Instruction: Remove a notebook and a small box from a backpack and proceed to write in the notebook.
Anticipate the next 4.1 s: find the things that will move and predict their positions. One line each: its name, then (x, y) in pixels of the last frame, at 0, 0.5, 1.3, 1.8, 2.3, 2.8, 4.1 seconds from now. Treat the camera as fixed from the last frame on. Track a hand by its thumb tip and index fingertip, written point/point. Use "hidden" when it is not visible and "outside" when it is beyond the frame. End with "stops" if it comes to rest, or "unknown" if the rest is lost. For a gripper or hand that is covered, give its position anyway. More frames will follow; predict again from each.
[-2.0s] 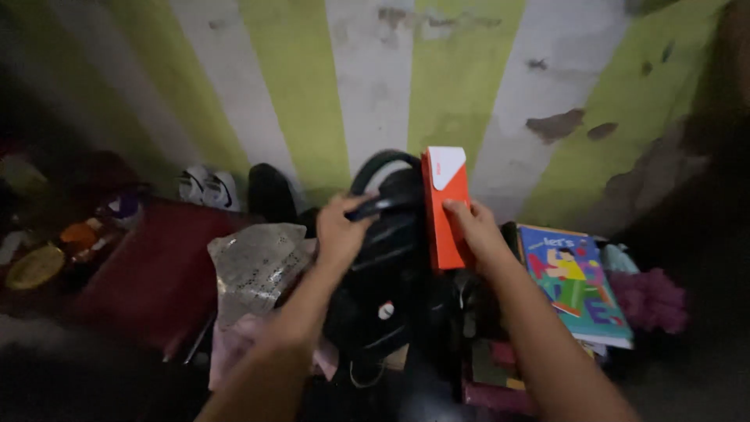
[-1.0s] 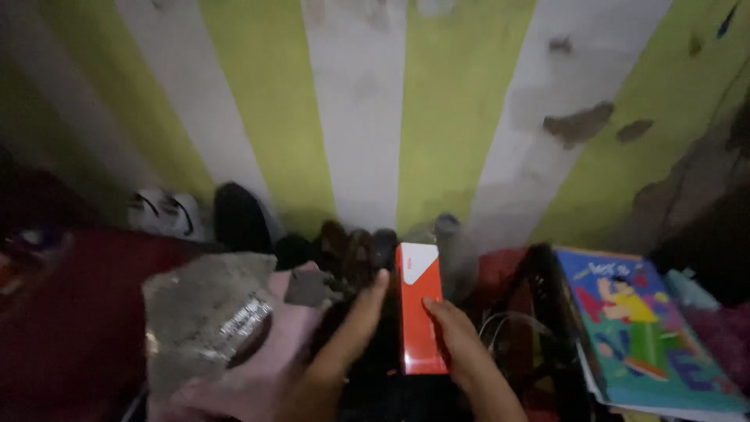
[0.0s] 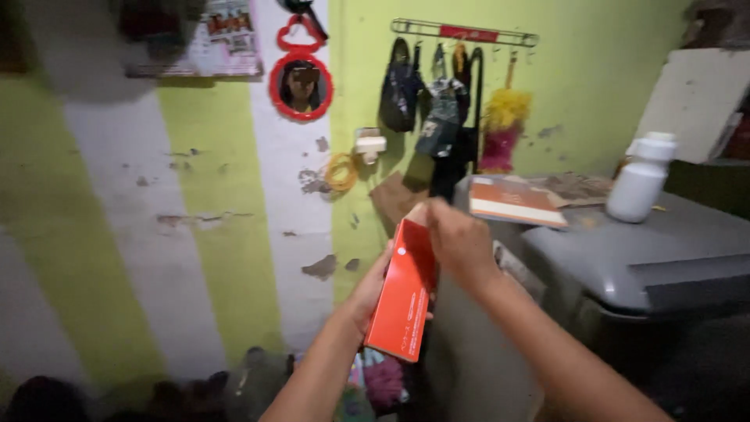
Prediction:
orange and white pencil box: (403, 287) (455, 231) (436, 178) (419, 179) (416, 182) (421, 186) (427, 178)
left hand: (388, 241)/(428, 271) (457, 189)/(470, 216) (439, 201)/(426, 163) (421, 199)/(419, 162) (414, 202)/(414, 167) (421, 204)/(416, 171) (433, 195)/(419, 164)
right hand: (422, 220)/(426, 220) (493, 169)/(478, 142) (497, 155)/(489, 130) (471, 167)/(468, 170) (455, 197)/(460, 188) (465, 192)/(467, 183) (468, 157)/(488, 156)

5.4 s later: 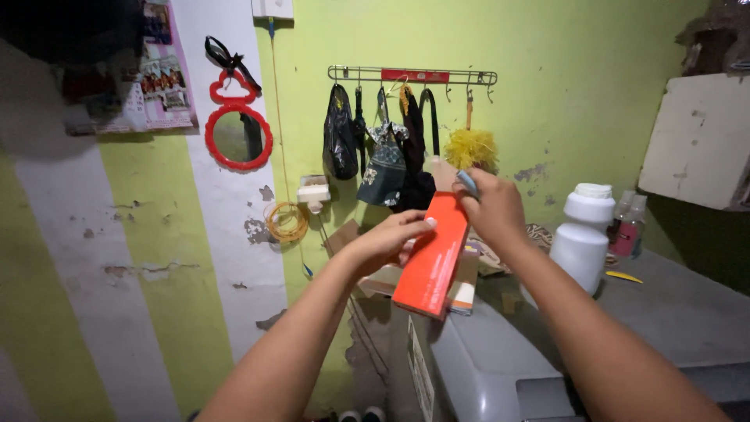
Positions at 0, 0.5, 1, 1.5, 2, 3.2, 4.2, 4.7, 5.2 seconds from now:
orange and white pencil box: (431, 256) (429, 258) (437, 249) (436, 249) (416, 231) (565, 245) (613, 268) stops
notebook with orange and purple cover: (455, 281) (455, 281) (455, 281) (455, 281) (455, 281) (455, 281) (455, 281) (505, 263) (477, 267)
light blue pen: (468, 183) (445, 207) (444, 210) (433, 219) (464, 219) (611, 150) (594, 184) (590, 184) (614, 167)
white plastic bottle: (581, 238) (581, 238) (581, 238) (581, 238) (581, 238) (643, 223) (606, 218) (605, 222) (633, 218)
left hand: (433, 224)/(437, 223) (421, 219)/(430, 239) (413, 218)/(417, 235) (410, 212)/(413, 226) (387, 209)/(395, 220) (534, 227)/(535, 227) (496, 244)/(479, 222) (447, 263)/(437, 255) (438, 258)/(435, 251)
right hand: (459, 196)/(459, 186) (434, 215)/(437, 202) (438, 222)/(435, 211) (429, 228)/(423, 216) (446, 227)/(469, 224) (589, 190)/(623, 177) (553, 194)/(574, 180) (560, 193)/(578, 181) (565, 177)/(597, 164)

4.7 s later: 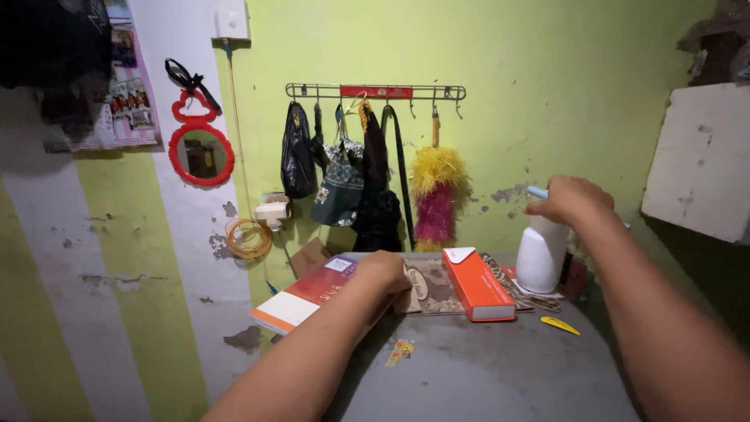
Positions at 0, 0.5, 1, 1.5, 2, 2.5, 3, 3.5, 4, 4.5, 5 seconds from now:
notebook with orange and purple cover: (307, 295) (306, 295) (330, 297) (344, 280) (350, 261) (439, 280) (437, 289) (474, 318) (485, 318) (495, 320) (499, 324)
light blue pen: (562, 203) (581, 185) (494, 259) (472, 243) (473, 254) (496, 187) (471, 197) (528, 217) (560, 212) (469, 263) (485, 258)
white plastic bottle: (543, 249) (590, 223) stops
left hand: (404, 284)/(397, 276) (400, 278)/(399, 270) (319, 207)/(315, 204) (289, 167)/(302, 156) (281, 160)/(291, 140) (343, 220)/(343, 211) (345, 224)/(356, 249) (375, 289)/(356, 285) (448, 270)/(437, 266) (446, 276)/(433, 276) (446, 281)/(433, 281)
right hand: (527, 213)/(551, 200) (526, 196)/(567, 182) (398, 234)/(433, 264) (439, 214)/(440, 234) (441, 244)/(447, 254) (471, 196)/(481, 202) (447, 205)/(457, 217) (516, 232)/(529, 229) (513, 227)/(521, 217) (473, 261)/(480, 262) (464, 260)/(464, 256)

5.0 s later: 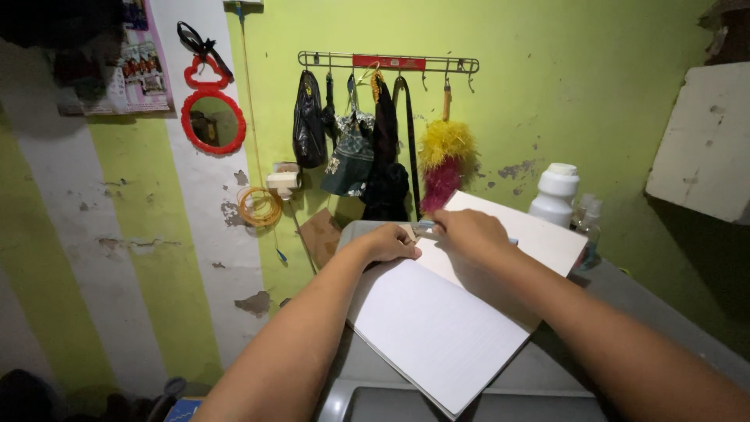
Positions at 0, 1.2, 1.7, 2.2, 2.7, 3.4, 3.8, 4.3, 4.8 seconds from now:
notebook with orange and purple cover: (469, 299) (495, 302) (495, 302) (532, 307) (530, 306) (532, 327) (526, 337) (522, 316) (522, 318)
light blue pen: (459, 233) (403, 250) (460, 246) (451, 262) (490, 218) (448, 278) (442, 289) (436, 296) (435, 292)
left hand: (420, 255)/(408, 254) (414, 251)/(398, 252) (416, 269)/(399, 282) (414, 290)/(411, 273) (415, 295)/(409, 287) (414, 314)/(417, 308) (410, 313)/(413, 294) (415, 319)/(417, 301) (409, 316)/(414, 304)
right hand: (438, 235)/(439, 230) (435, 255)/(412, 240) (428, 239)/(420, 257) (419, 268)/(435, 287) (458, 204)/(445, 241) (408, 319)/(431, 317) (407, 329)/(433, 328) stops

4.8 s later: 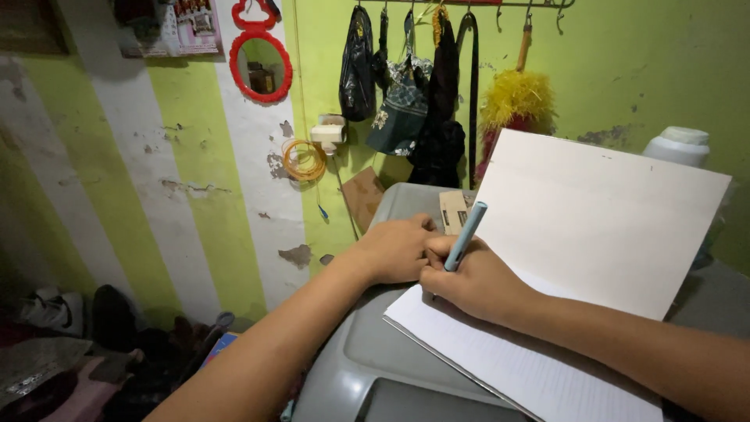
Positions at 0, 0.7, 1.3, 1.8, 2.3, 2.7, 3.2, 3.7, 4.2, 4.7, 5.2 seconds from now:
notebook with orange and purple cover: (557, 281) (557, 284) (555, 280) (544, 277) (546, 278) (545, 279) (548, 281) (546, 279) (539, 275) stops
light blue pen: (463, 241) (493, 234) (488, 230) (481, 236) (472, 239) (467, 241) (474, 236) (509, 224) (494, 218) (491, 223) (487, 233)
right hand: (427, 278)/(451, 278) (430, 245)/(444, 247) (432, 249)/(449, 262) (429, 265)/(454, 266) (426, 274)/(449, 272) (428, 273)/(452, 272) (430, 268)/(455, 270) (444, 217)/(452, 232) (435, 221)/(447, 241) (433, 241)/(447, 237) (436, 259)/(464, 264)

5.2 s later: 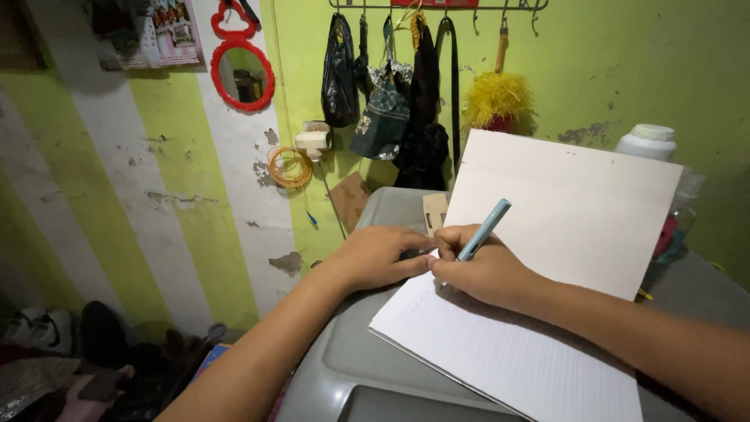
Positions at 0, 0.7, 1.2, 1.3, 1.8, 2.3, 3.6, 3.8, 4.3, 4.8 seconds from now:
notebook with orange and purple cover: (532, 279) (540, 283) (544, 285) (544, 285) (544, 286) (543, 287) stops
light blue pen: (480, 237) (498, 239) (494, 246) (494, 247) (492, 246) (495, 238) (499, 243) (503, 239) (517, 242) (540, 268)
left hand: (432, 265)/(435, 251) (438, 272)/(439, 252) (441, 271)/(443, 252) (442, 271)/(443, 251) (442, 269)/(442, 251) (443, 268)/(447, 250) (446, 272)/(448, 252) (447, 273)/(448, 253) (450, 274)/(448, 253) (446, 282)/(450, 254)
right hand: (430, 264)/(458, 269) (445, 266)/(477, 273) (444, 270)/(475, 276) (441, 271)/(476, 278) (443, 272)/(475, 277) (458, 264)/(480, 269) (460, 270)/(484, 271) (462, 268)/(484, 269) (461, 233)/(468, 244) (466, 284)/(497, 290)

